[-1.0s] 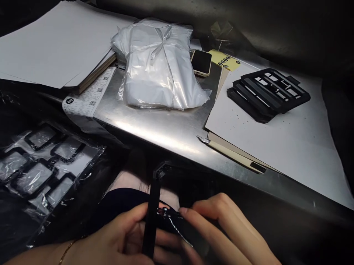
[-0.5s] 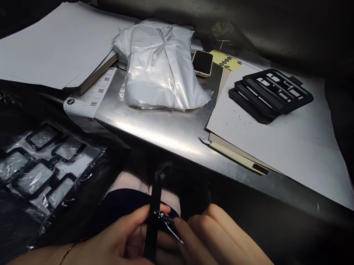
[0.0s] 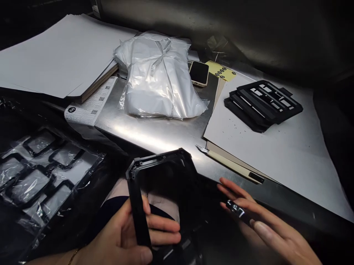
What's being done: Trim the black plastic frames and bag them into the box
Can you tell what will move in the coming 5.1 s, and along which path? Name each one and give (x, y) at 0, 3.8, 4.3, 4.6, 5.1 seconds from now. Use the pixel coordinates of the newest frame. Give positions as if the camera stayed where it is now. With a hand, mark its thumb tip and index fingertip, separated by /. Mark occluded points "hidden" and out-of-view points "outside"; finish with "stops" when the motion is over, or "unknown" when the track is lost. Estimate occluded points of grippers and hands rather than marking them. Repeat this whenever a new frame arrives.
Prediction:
black plastic frame: (166, 206) (170, 210) (166, 207) (164, 208) (164, 190)
metal nail clipper: (238, 211) (185, 221) (177, 217) (173, 214) (268, 163)
left hand: (154, 254)/(153, 216) (156, 247)/outside (159, 252)/(168, 262) (161, 250)/(157, 261) (139, 182)/(148, 220)
right hand: (249, 222)/(230, 207) (201, 240)/(191, 222) unknown

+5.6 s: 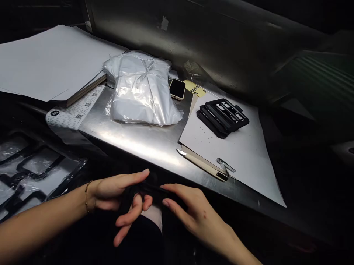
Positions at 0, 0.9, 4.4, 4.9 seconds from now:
black plastic frame: (152, 193) (131, 186) (126, 191) (127, 191)
cream craft knife: (203, 165) (169, 198) hidden hidden
left hand: (146, 170)/(139, 216) (130, 188)/(120, 203) (126, 196)/(131, 203) (125, 194)/(129, 203)
right hand: (172, 202)/(167, 187) (183, 207)/(168, 185) unknown

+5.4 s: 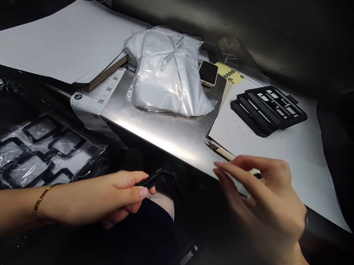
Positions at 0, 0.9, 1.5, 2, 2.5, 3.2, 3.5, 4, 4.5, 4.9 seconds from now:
black plastic frame: (158, 186) (154, 180) (150, 211) (134, 190) (120, 172) (142, 230) (115, 211) (130, 206) (125, 205) (126, 200)
clear plastic bag: hidden hidden hidden (161, 80) (174, 88) (175, 188) (156, 189) (160, 179) (163, 213) (151, 193)
left hand: (155, 185)/(158, 195) (147, 186)/(146, 197) (118, 223)/(132, 201) unknown
right hand: (220, 167)/(215, 159) (177, 195)/(178, 203) (173, 217)/(180, 220) (173, 97)/(175, 92) (212, 89)/(206, 98) (155, 193)/(148, 194) (167, 185)/(161, 187) (148, 195)/(149, 188) (121, 228)/(117, 222) (140, 232)/(138, 227)

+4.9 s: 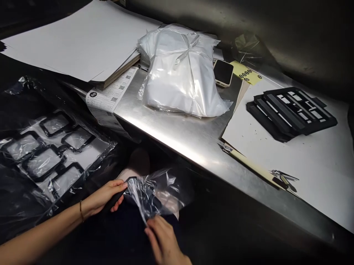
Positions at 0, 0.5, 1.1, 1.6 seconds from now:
black plastic frame: (134, 197) (145, 183) (145, 194) (106, 172)
clear plastic bag: (159, 193) (146, 182) (145, 196) (112, 170)
left hand: (129, 183)/(129, 194) (132, 170)/(131, 182) (135, 171)/(139, 175) (74, 166)/(76, 172)
right hand: (147, 230)/(145, 225) (159, 177)/(158, 176) (136, 218)/(132, 221) (133, 162)/(129, 163)

